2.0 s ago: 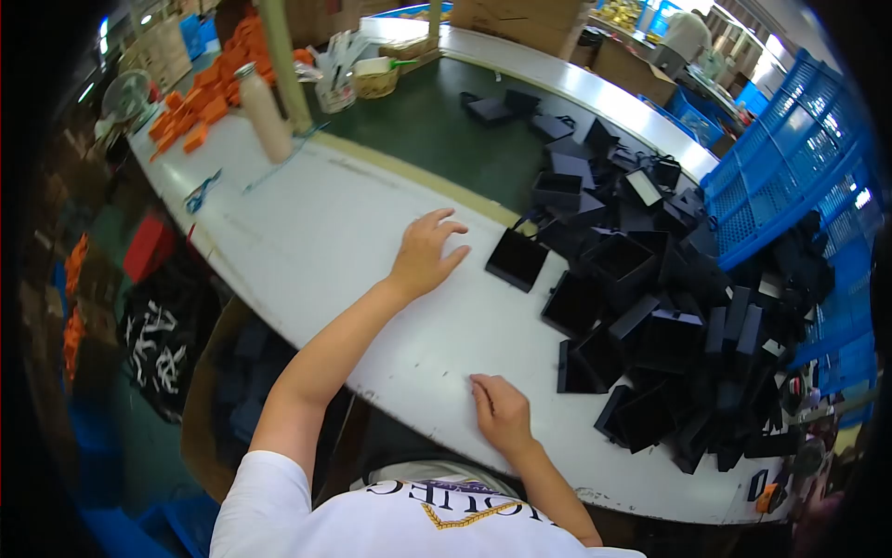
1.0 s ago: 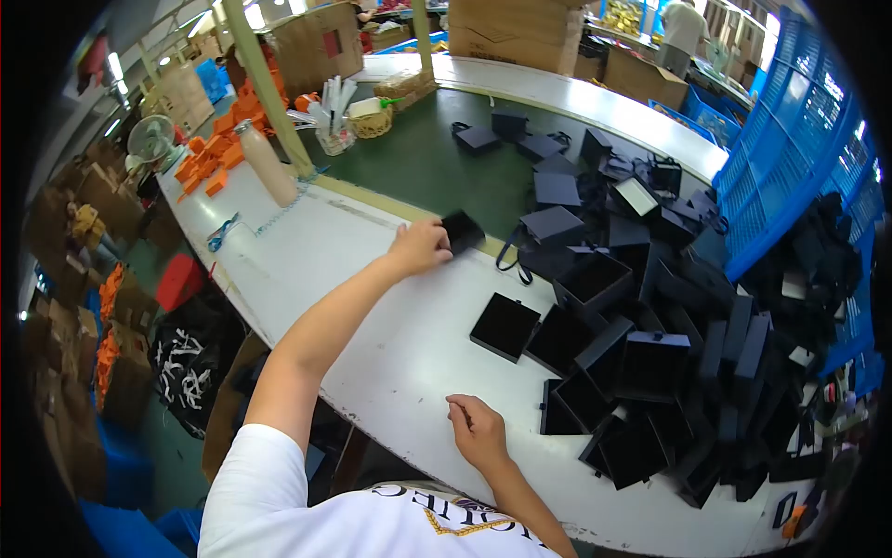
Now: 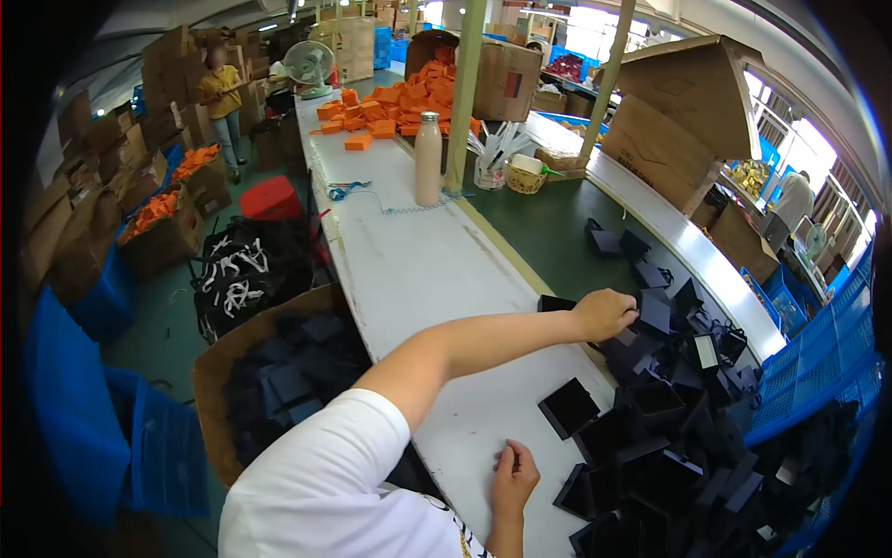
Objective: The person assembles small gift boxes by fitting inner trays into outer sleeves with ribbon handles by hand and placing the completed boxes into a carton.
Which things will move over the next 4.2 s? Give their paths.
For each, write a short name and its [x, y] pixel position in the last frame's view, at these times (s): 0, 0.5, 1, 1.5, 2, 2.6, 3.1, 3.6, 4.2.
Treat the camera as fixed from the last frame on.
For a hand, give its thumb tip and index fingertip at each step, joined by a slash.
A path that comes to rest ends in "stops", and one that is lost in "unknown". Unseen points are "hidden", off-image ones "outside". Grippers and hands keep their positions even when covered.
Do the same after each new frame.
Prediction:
black inner tray: [569, 407] [569, 407] [569, 407] [569, 407] [538, 418] [534, 422] [515, 390] [510, 432] [507, 447]
navy sleeve with ribbon handles: [629, 326] [498, 439] [481, 457] [479, 450] [447, 409] [429, 392] [436, 394] [423, 431] [421, 454]
left hand: [636, 316]/[627, 314] [540, 437]/[549, 428] [466, 430]/[472, 435] [460, 467]/[483, 433] [428, 437]/[420, 407] [420, 426]/[402, 398] [432, 427]/[414, 406] [423, 458]/[409, 431] [423, 473]/[413, 455]
right hand: [505, 451]/[506, 443] [457, 445]/[540, 419] [465, 479]/[539, 449] [467, 481]/[528, 442] [521, 439]/[523, 437] [556, 417]/[559, 411] [524, 394]/[545, 374] [514, 439]/[527, 413] [505, 449]/[521, 431]

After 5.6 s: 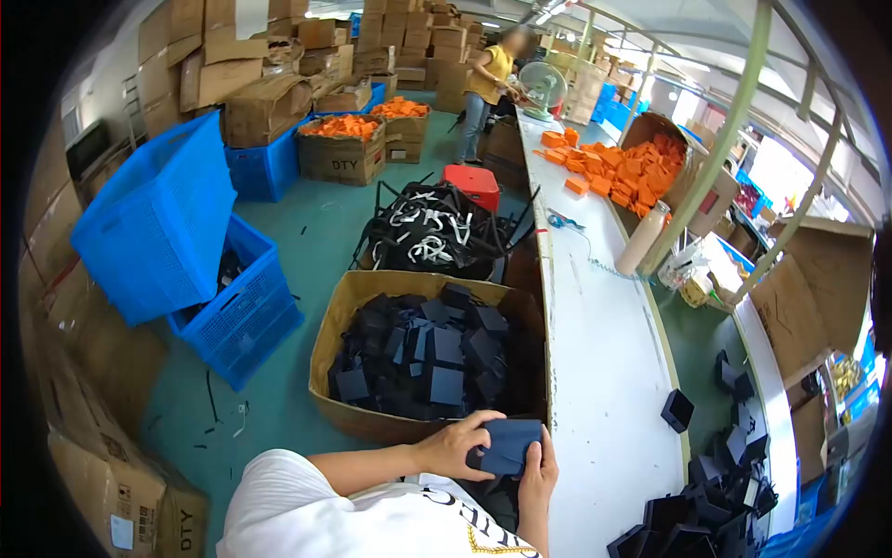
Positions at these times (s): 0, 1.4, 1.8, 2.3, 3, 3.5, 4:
navy sleeve with ribbon handles: [735, 444] [735, 444] [735, 444] [746, 441] [613, 444] stops
left hand: [489, 475]/[482, 446] [637, 419]/[662, 392] [710, 444]/[734, 421] [731, 451]/[757, 424] [633, 443]/[646, 428] [651, 455]/[646, 452] [585, 452]/[595, 429]
right hand: [532, 445]/[541, 429] [575, 476]/[582, 468] [570, 475]/[578, 467] [544, 462]/[536, 471] [579, 469]/[597, 450] [576, 471]/[595, 449] [592, 473]/[601, 458]

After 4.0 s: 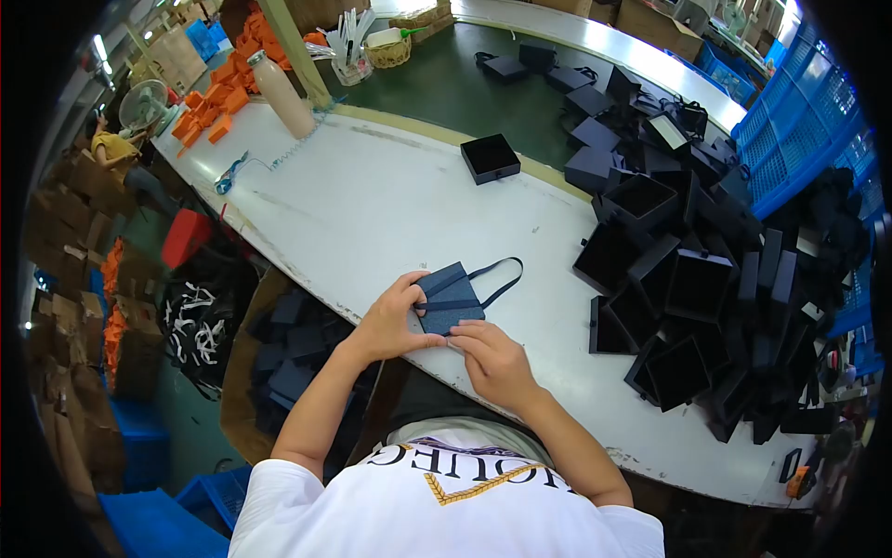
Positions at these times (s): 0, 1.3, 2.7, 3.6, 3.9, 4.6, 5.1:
black inner tray: [491, 158] [455, 274] hidden hidden hidden hidden hidden
navy sleeve with ribbon handles: [447, 300] [398, 311] hidden hidden hidden hidden hidden
navy sleeve with ribbon handles: [595, 135] [595, 135] [595, 135] [595, 129] [515, 240] [500, 324] [493, 325]
black inner tray: [698, 286] [698, 286] [698, 286] [698, 286] [698, 286] [698, 286] [676, 284]
left hand: [441, 339]/[419, 311] [403, 351]/[378, 325] [319, 385]/[302, 367] [585, 126]/[577, 107] [513, 213]/[518, 212] [499, 354]/[486, 305] [492, 366]/[481, 339]
right hand: [469, 352]/[454, 335] [465, 307]/[466, 243] [450, 369]/[448, 334] [512, 355]/[511, 341] [508, 363]/[505, 347] [507, 378]/[498, 352] [680, 291]/[672, 270]

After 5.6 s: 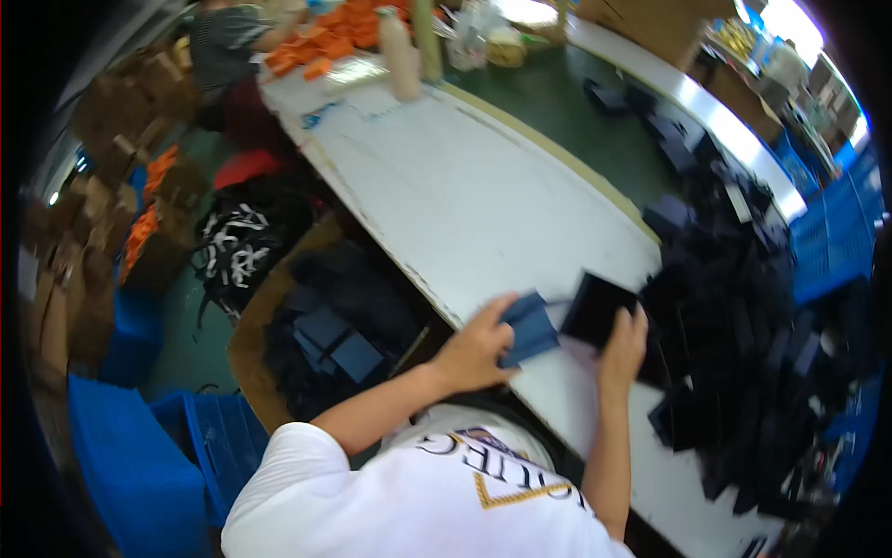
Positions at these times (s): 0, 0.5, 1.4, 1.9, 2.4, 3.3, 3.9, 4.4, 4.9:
navy sleeve with ribbon handles: [525, 329] [520, 319] [455, 347] hidden hidden hidden hidden hidden hidden
black inner tray: [599, 311] [565, 303] [511, 340] hidden hidden hidden hidden hidden hidden
navy sleeve with ribbon handles: [669, 216] [669, 216] [669, 216] [669, 216] [669, 216] [540, 302] [537, 320] [531, 319] [501, 323]
black inner tray: hidden [706, 320] [706, 320] [706, 320] [706, 320] [706, 320] [706, 320] [706, 320] [571, 301]
left hand: [514, 366]/[502, 348] [504, 354]/[489, 340] [498, 377]/[473, 346] [316, 363]/[278, 354] [633, 242]/[660, 194] [524, 318]/[544, 263] [583, 297]/[576, 289] [511, 354]/[509, 324] [480, 356]/[473, 329]
right hand: [624, 314]/[631, 300] [588, 297]/[603, 274] [496, 345]/[516, 309] [524, 357]/[524, 337] [533, 352]/[534, 338] [530, 369]/[532, 341] [527, 370]/[527, 337] [671, 334]/[720, 307] [564, 331]/[599, 275]

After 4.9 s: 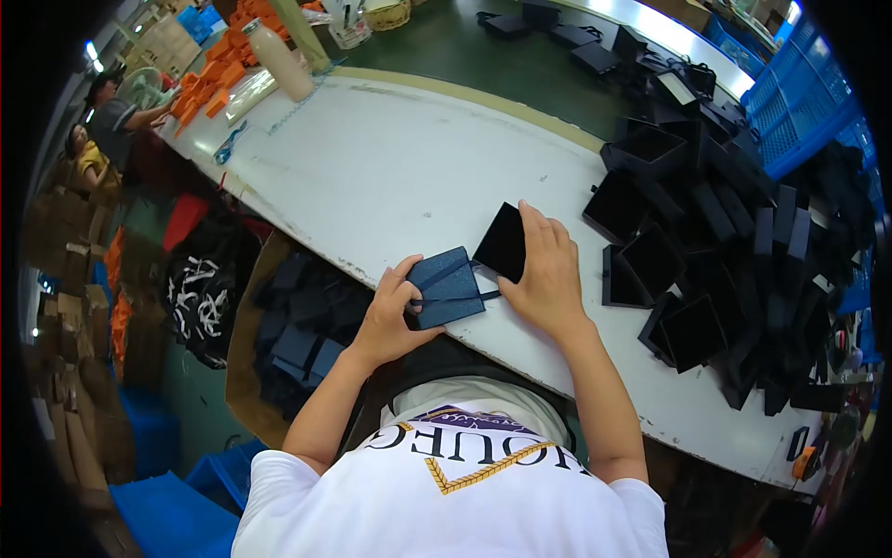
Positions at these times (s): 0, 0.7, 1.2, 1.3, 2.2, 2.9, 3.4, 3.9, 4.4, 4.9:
navy sleeve with ribbon handles: [443, 287] [432, 299] [446, 317] [440, 308] hidden hidden hidden hidden hidden hidden
black inner tray: [506, 243] [475, 333] [456, 318] [450, 309] hidden hidden hidden hidden hidden hidden
navy sleeve with ribbon handles: hidden hidden hidden hidden hidden [674, 123] [664, 76] [486, 260] [482, 268] [478, 267]
left hand: [434, 328]/[413, 304] [436, 339]/[414, 304] [469, 348]/[444, 321] [467, 340]/[438, 315] [470, 196]/[475, 170] [658, 106]/[645, 95] [654, 110]/[650, 55] [458, 291]/[498, 217] [502, 226]/[494, 228] [480, 305]/[451, 280]
right hand: [510, 276]/[525, 205] [489, 360]/[463, 285] [435, 345]/[456, 254] [426, 320]/[454, 242] [482, 323]/[480, 295] [484, 322]/[483, 305] [489, 313]/[485, 301] [477, 343]/[467, 314] [472, 338]/[467, 313] [611, 233]/[667, 184]

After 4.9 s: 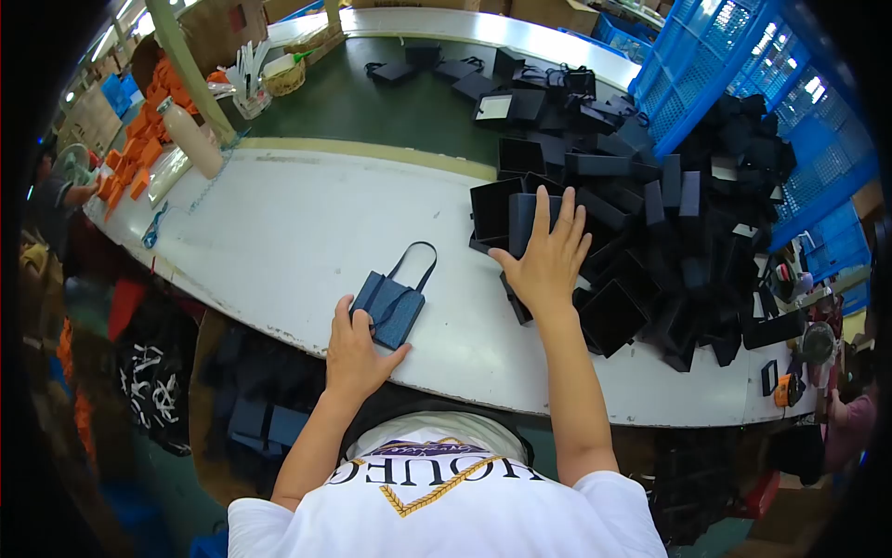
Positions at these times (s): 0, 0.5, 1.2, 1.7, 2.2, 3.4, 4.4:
navy sleeve with ribbon handles: [386, 310] [333, 325] [325, 328] [325, 331] [324, 334] [227, 480] hidden
black inner tray: [535, 223] [436, 321] [429, 318] [409, 311] [368, 322] [229, 479] hidden
left hand: [398, 344]/[366, 326] [335, 364]/[312, 353] [326, 365]/[307, 357] [332, 369]/[306, 358] [333, 372]/[308, 360] [230, 471]/[219, 490] [472, 88]/[458, 71]
right hand: [502, 250]/[543, 192] [448, 302]/[446, 293] [408, 346]/[433, 279] [409, 341]/[423, 270] [388, 347]/[359, 286] [365, 338]/[363, 292] [372, 325]/[366, 313]

